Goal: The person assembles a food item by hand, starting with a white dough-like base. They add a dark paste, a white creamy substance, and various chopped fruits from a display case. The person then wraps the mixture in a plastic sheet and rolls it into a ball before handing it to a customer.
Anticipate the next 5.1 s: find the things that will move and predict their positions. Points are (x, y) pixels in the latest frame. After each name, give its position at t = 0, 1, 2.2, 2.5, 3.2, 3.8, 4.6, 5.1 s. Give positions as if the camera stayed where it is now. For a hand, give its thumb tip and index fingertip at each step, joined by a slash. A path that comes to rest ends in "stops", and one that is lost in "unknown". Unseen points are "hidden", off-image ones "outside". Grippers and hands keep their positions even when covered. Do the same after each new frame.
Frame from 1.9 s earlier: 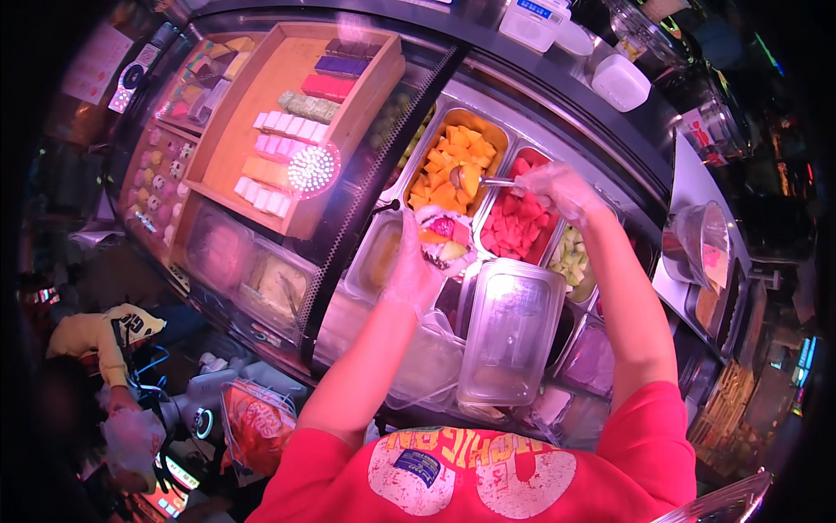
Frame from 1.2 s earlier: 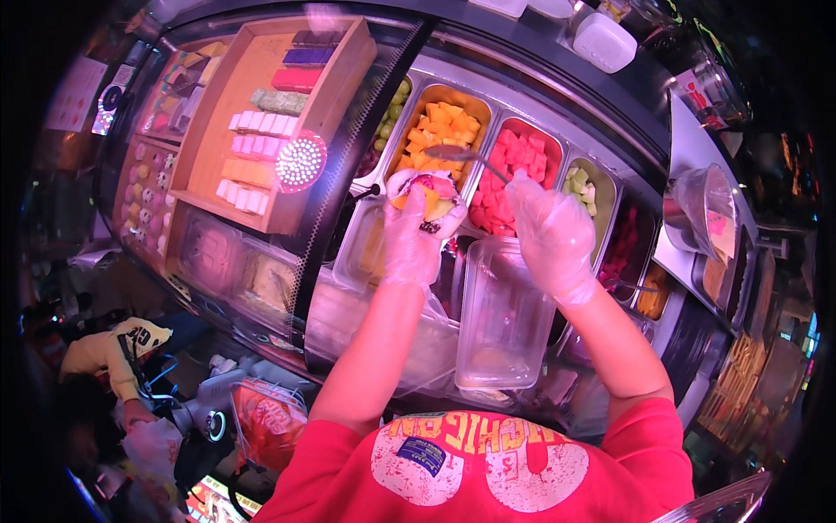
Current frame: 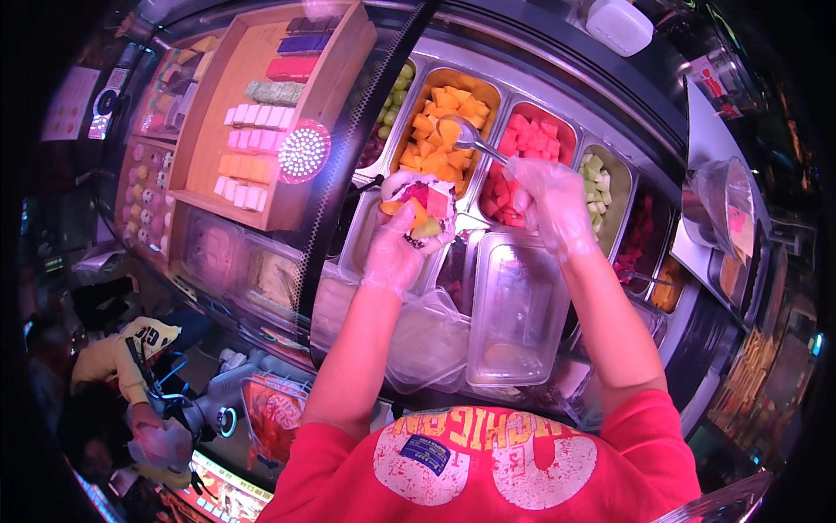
white dough wrapper with filling: (419, 209) (423, 225) (413, 242) (423, 268) (436, 266) (456, 306) (467, 260) (469, 227)
orange mango chunk: hidden (415, 199) (410, 210) (413, 227) (438, 241) (451, 233) (470, 220) (472, 187)
green grape: hidden hidden (431, 214) (420, 248) (443, 268) (460, 296) (465, 252) (463, 222)
red grape: hidden hidden hidden hidden hidden hidden (441, 235) (439, 205)
left hand: (413, 205)/(408, 178) (417, 237)/(417, 179) (406, 239)/(407, 200) (412, 253)/(412, 213) (424, 276)/(436, 224) (447, 299)/(453, 246) (450, 258)/(453, 207) (446, 225)/(449, 179)
right hand: (513, 168)/(509, 179) (512, 152)/(516, 145) (444, 228)/(441, 211) (435, 264)/(436, 251) (372, 134)/(365, 124) (447, 290)/(438, 280) (510, 165)/(508, 157) (508, 150)/(501, 137)

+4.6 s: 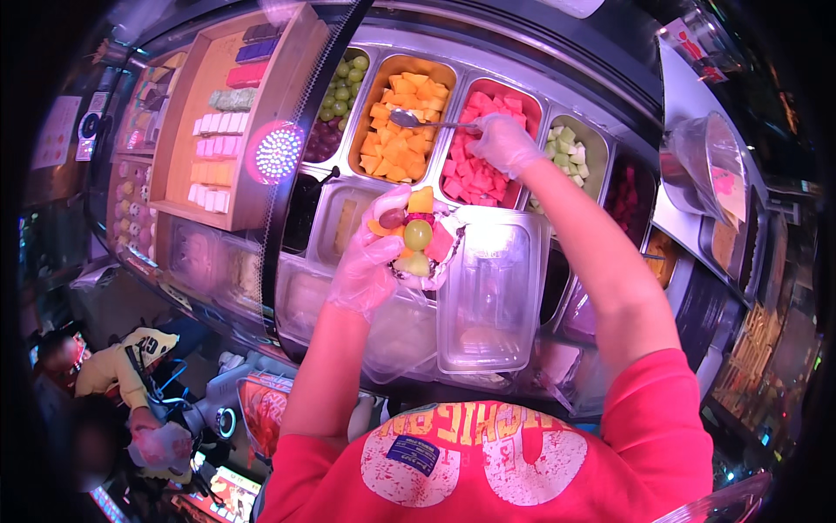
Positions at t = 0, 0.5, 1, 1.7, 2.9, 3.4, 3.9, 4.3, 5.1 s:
white dough wrapper with filling: (421, 242) (422, 208) (445, 160) (388, 174) (393, 237) (402, 247) (421, 255) (437, 277) (474, 324)
orange mango chunk: (421, 201) (422, 168) (449, 126) (377, 147) (391, 195) (391, 210) (412, 217) (429, 244) (460, 295)
green grape: (418, 234) (415, 203) (457, 153) (382, 173) hidden (401, 233) (415, 243) (430, 271) (460, 320)
red grape: (392, 218) (390, 189) (433, 136) (358, 161) (376, 215) (367, 229) (386, 232) (399, 259) (430, 306)
watermelon cube: hidden hidden hidden hidden (386, 245) (393, 260) (408, 270) (422, 298) (449, 344)
left hand: (399, 241)/(406, 190) (395, 209)/(400, 163) (440, 151)/(439, 111) (362, 177)/(372, 132) (356, 226)/(378, 184) (363, 260)/(381, 193) (402, 261)/(400, 200) (415, 306)/(419, 218) (453, 354)/(450, 269)
right hand: (475, 143)/(474, 136) (470, 129)/(463, 116) (468, 132)/(451, 121) (480, 150)/(485, 154) (401, 251)/(405, 231) (442, 171)/(429, 203) (455, 205)/(442, 217) (481, 226)/(463, 225) (543, 264)/(539, 258)

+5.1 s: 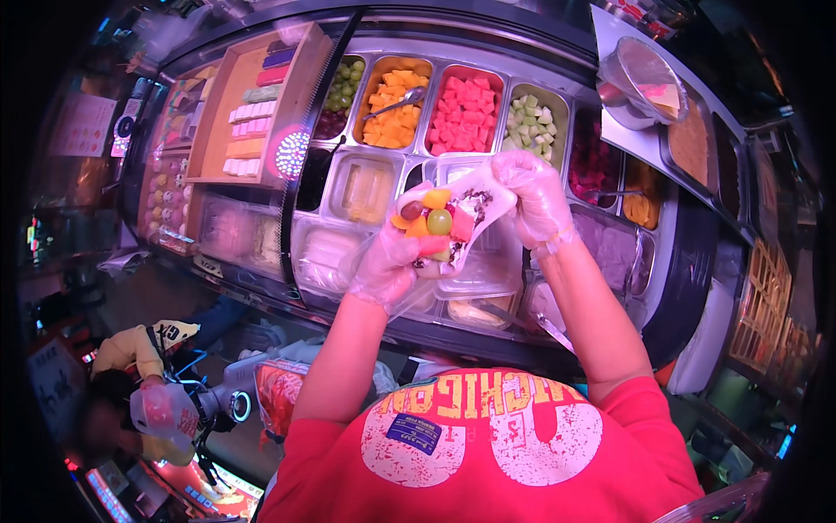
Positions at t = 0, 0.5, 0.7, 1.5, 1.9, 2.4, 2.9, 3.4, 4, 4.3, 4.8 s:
white dough wrapper with filling: (451, 222) (476, 202) (482, 205) (497, 237) (485, 267) (498, 321) (507, 307) (510, 277) (505, 279) (513, 296) (537, 327)
orange mango chunk: (436, 199) (465, 179) (477, 167) hidden hidden hidden hidden hidden hidden hidden hidden
green grape: (439, 221) (469, 195) (482, 181) hidden hidden hidden hidden hidden hidden hidden hidden
red grape: (413, 209) (444, 186) (458, 175) hidden hidden hidden hidden hidden hidden hidden hidden
watermelon cube: (432, 245) (473, 216) (491, 209) hidden hidden hidden hidden hidden hidden hidden hidden
left hand: (434, 244)/(429, 187) (465, 214)/(460, 171) (482, 205)/(475, 161) (455, 268)/(482, 199) (465, 293)/(470, 210) (484, 332)/(495, 241) (496, 309)/(516, 264) (474, 270)/(500, 231) (484, 296)/(493, 233) (523, 336)/(500, 261) (533, 347)/(512, 310)
right hand: (498, 165)/(494, 162) (523, 138)/(505, 143) (521, 168)/(491, 148) (428, 339)/(449, 285) (523, 366)/(549, 334) (493, 282)/(491, 276) (483, 222)/(481, 221) (520, 323)/(503, 312) (540, 309)/(525, 303) (543, 317)/(543, 306) (617, 310)/(604, 308)

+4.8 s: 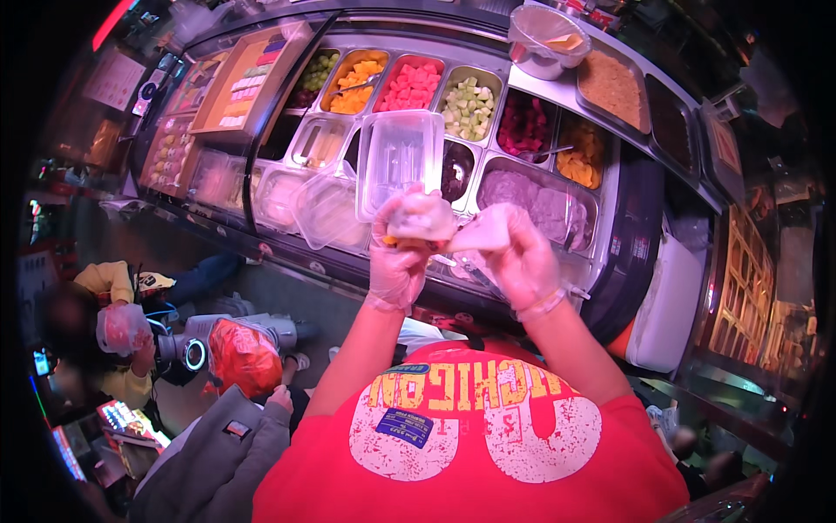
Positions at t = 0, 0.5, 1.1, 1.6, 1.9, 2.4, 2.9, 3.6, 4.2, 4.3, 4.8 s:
white dough wrapper with filling: (426, 221) (442, 259) (440, 247) (483, 208) (486, 223) (502, 231) (542, 238) (606, 256) (614, 236) (606, 235) (588, 277)
left hand: (431, 253)/(396, 196) (460, 272)/(464, 233) (451, 262)/(457, 214) (445, 185)/(427, 131) (480, 214)/(476, 185) (514, 249)/(508, 199) (541, 255)/(534, 219) (614, 263)/(603, 238) (578, 160)/(625, 208) (580, 167)/(616, 209) (581, 309)/(610, 253)
right hand: (517, 212)/(501, 209) (403, 239)/(436, 223) (452, 215)/(443, 202) (527, 194)/(493, 170) (505, 218)/(505, 199) (519, 246)/(525, 243) (561, 256)/(566, 247) (636, 269)/(635, 250) (562, 282)/(571, 241) (552, 292)/(555, 250) (596, 281)/(589, 250)

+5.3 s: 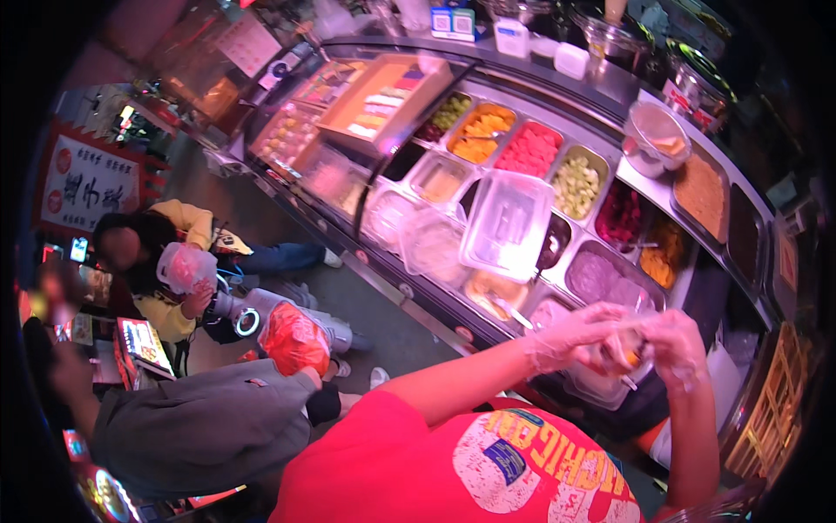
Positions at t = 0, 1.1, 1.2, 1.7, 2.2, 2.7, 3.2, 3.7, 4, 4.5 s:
white dough wrapper with filling: (622, 349) (548, 337) (547, 323) (514, 321) (517, 313) (523, 296) (577, 302) (629, 325) (659, 333) (681, 328)
left hand: (615, 337)/(626, 314) (566, 315)/(568, 310) (549, 318)/(563, 301) (491, 286)/(524, 286) (499, 275)/(517, 282) (497, 251)/(541, 257) (562, 268)/(576, 261) (617, 284)/(639, 286) (638, 295)/(657, 294) (662, 333)/(661, 286)
right hand: (646, 331)/(647, 329) (560, 310)/(572, 310) (576, 284)/(583, 281) (566, 289)/(553, 282) (521, 308)/(516, 294) (556, 284)/(547, 278) (591, 295)/(588, 287) (690, 342)/(705, 307) (689, 318)/(673, 291) (697, 292)/(675, 276)

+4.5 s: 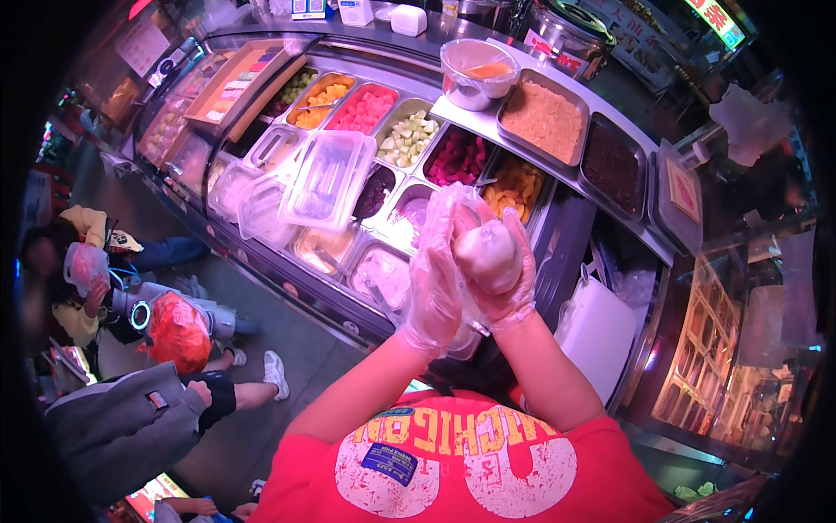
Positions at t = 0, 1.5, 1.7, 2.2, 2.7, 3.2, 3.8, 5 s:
white dough wrapper with filling: (486, 254) (388, 278) (390, 280) (397, 276) (384, 284) (386, 287) (385, 281) (339, 295)
left hand: (428, 252)/(437, 203) (347, 255)/(391, 245) (347, 255)/(394, 248) (364, 256)/(397, 248) (346, 274)/(387, 249) (349, 286)/(394, 258) (349, 264)/(374, 258) (295, 278)/(328, 287)
right hand: (518, 216)/(476, 198) (435, 219)/(428, 206) (405, 259)/(397, 240) (413, 248)/(408, 239) (421, 269)/(414, 259) (432, 290)/(422, 274) (405, 237)/(402, 232) unknown

